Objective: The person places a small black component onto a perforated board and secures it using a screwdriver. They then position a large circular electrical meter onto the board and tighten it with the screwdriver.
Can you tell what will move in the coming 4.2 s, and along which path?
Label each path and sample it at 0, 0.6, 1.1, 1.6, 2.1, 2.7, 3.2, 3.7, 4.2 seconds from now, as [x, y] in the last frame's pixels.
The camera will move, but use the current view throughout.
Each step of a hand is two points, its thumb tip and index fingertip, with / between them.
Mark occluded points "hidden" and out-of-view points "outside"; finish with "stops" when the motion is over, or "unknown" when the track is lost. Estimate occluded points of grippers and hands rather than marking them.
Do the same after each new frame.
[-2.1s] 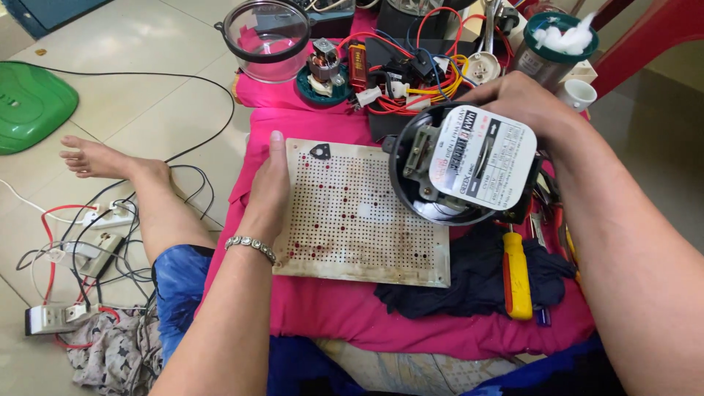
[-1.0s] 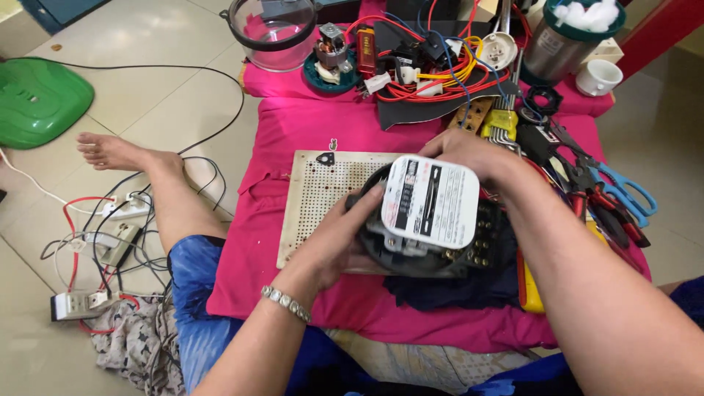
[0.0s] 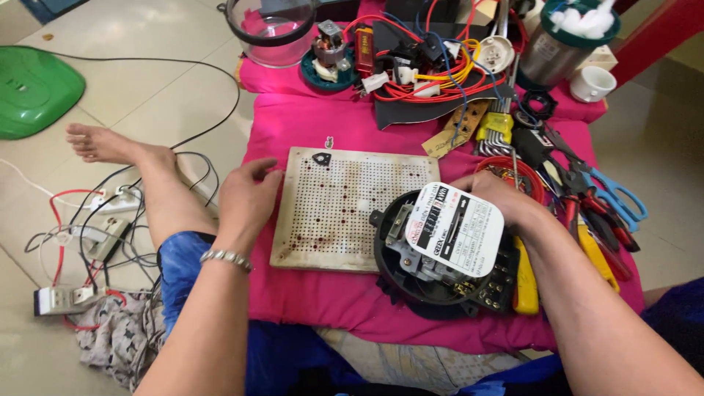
round black electric meter with white faceplate: [445, 245] [443, 244] [445, 244] [441, 243] [417, 224] [392, 216] stops
beige perforated board: [357, 211] [349, 213] [355, 211] [355, 212] [340, 212] [362, 257] stops
left hand: [277, 176]/[273, 165] [299, 258]/[275, 221] [278, 238]/[275, 222] [286, 244]/[275, 226] [285, 243]/[276, 226] [285, 184]/[281, 174] [317, 166]/[314, 151] [309, 202]/[316, 188] [324, 227]/[331, 202]
right hand: [443, 210]/[439, 205] [442, 211]/[437, 205] [445, 210]/[438, 205] [440, 208]/[434, 202] [411, 187]/[406, 184] [391, 186]/[385, 183] [392, 186]/[384, 180] [429, 188]/[424, 178] [457, 215]/[463, 219]

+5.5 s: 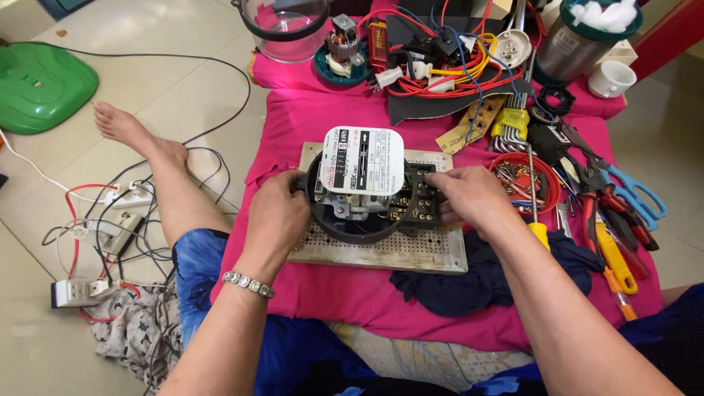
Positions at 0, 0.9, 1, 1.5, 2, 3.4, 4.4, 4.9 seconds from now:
round black electric meter with white faceplate: [366, 181] [370, 184] [370, 184] [370, 186] [368, 190] [378, 193] [385, 194] [379, 195]
left hand: [299, 197]/[305, 178] [307, 204]/[309, 170] [308, 205]/[313, 174] [307, 207]/[312, 178] [271, 207]/[273, 188] [309, 212]/[289, 192] [290, 226]/[303, 197] [288, 224]/[307, 196]
right hand: [432, 179]/[439, 186] [433, 182]/[432, 186] [435, 186]/[435, 185] [431, 189]/[438, 184] [430, 192]/[437, 188] [440, 191]/[447, 187] stops

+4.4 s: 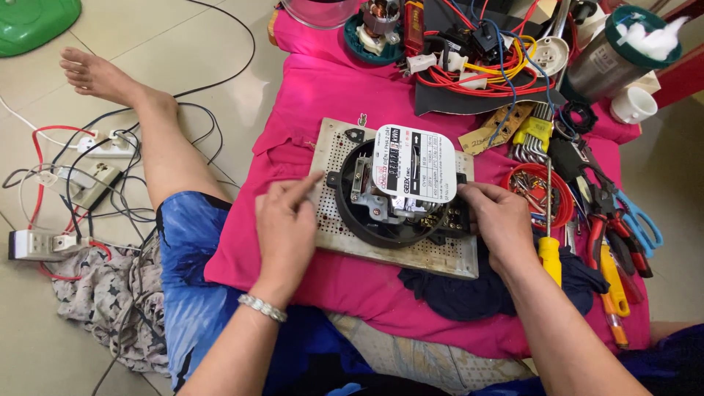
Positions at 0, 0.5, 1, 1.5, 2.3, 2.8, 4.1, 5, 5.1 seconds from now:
round black electric meter with white faceplate: [405, 185] [405, 186] [396, 187] [395, 188] [430, 165] [440, 176] stops
left hand: [307, 205]/[325, 176] [305, 202]/[329, 176] [299, 204]/[320, 171] [296, 205]/[318, 175] [323, 177]/[349, 151] [339, 174]/[358, 154] [311, 195]/[303, 174] [320, 197]/[301, 178] [320, 199]/[300, 178]
right hand: [460, 189]/[463, 188] [460, 189]/[463, 188] [454, 194]/[457, 195] [454, 195]/[456, 198] [486, 177]/[489, 184] [489, 184]/[492, 187] [487, 185]/[486, 187] stops

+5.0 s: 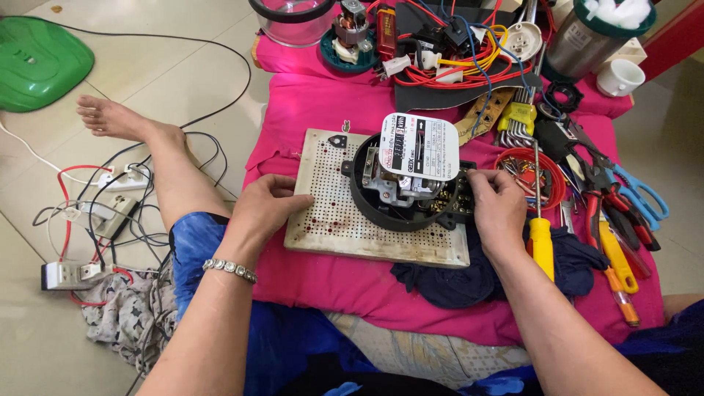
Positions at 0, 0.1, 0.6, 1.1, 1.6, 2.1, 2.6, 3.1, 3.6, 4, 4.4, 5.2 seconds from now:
large yellow and red screwdriver: [540, 228] [540, 228] [540, 228] [540, 228] [540, 228] [537, 227] [561, 224] [526, 174] [540, 86] [451, 42] [412, 44] [392, 39]
left hand: [312, 203]/[295, 188] [312, 205]/[294, 189] [309, 204]/[296, 188] [306, 199]/[297, 185] [309, 191]/[294, 181] [329, 150]/[333, 140] [325, 153]/[327, 144] [348, 128]/[349, 99] [411, 116]/[425, 71] [361, 95]/[366, 88] [345, 124]/[352, 117] [343, 130]/[351, 119]
right hand: [472, 174]/[472, 176] [471, 175]/[472, 176] [470, 174]/[472, 177] [470, 173]/[471, 176] [474, 171]/[474, 173] [539, 189]/[544, 191] [558, 170]/[561, 180] [507, 138]/[493, 111] [499, 77]/[503, 69] [449, 62]/[449, 55] [392, 52]/[403, 54] [372, 57]/[384, 60]

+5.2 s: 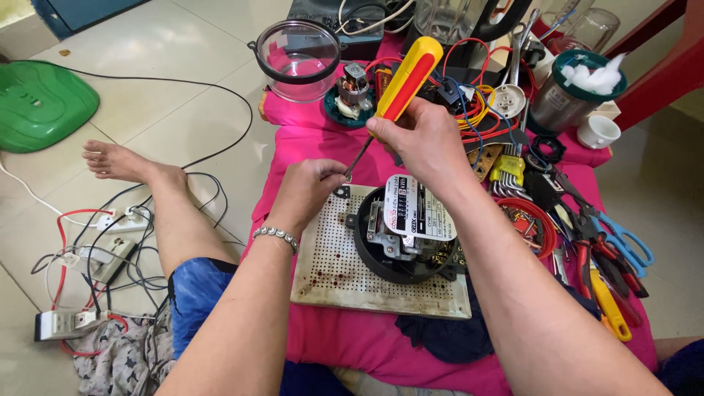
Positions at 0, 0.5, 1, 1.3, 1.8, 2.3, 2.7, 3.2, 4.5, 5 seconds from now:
large yellow and red screwdriver: [389, 109] [357, 109] [365, 102] [361, 104] [372, 105] [376, 110] [378, 107] [373, 107] [371, 106] [362, 105]
left hand: [340, 183]/[347, 172] [343, 188]/[344, 180] [342, 187]/[340, 179] [340, 189]/[342, 181] stops
right hand: [371, 125]/[382, 127] [334, 128]/[357, 116] [332, 115]/[362, 98] [344, 117]/[359, 86] [358, 117]/[375, 71] [344, 113]/[379, 88] [355, 111]/[376, 86] [361, 125]/[378, 75] [360, 132]/[369, 94] [345, 128]/[360, 95]

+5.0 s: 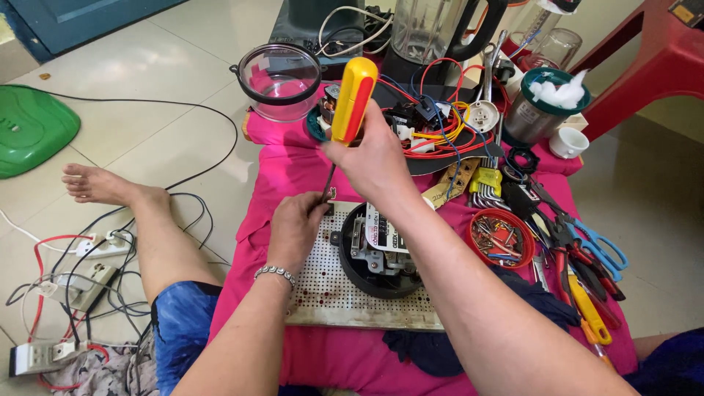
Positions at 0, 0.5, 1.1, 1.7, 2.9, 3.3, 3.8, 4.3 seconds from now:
large yellow and red screwdriver: [345, 125] [349, 125] [357, 126] [349, 125] [357, 131] [356, 125] [355, 129] [362, 129]
right hand: [330, 148]/[343, 116] [313, 144]/[342, 117] [333, 150]/[353, 122] [324, 152]/[342, 121] [335, 146]/[348, 119] [335, 145]/[355, 110] [330, 143]/[353, 120] [338, 146]/[358, 123]

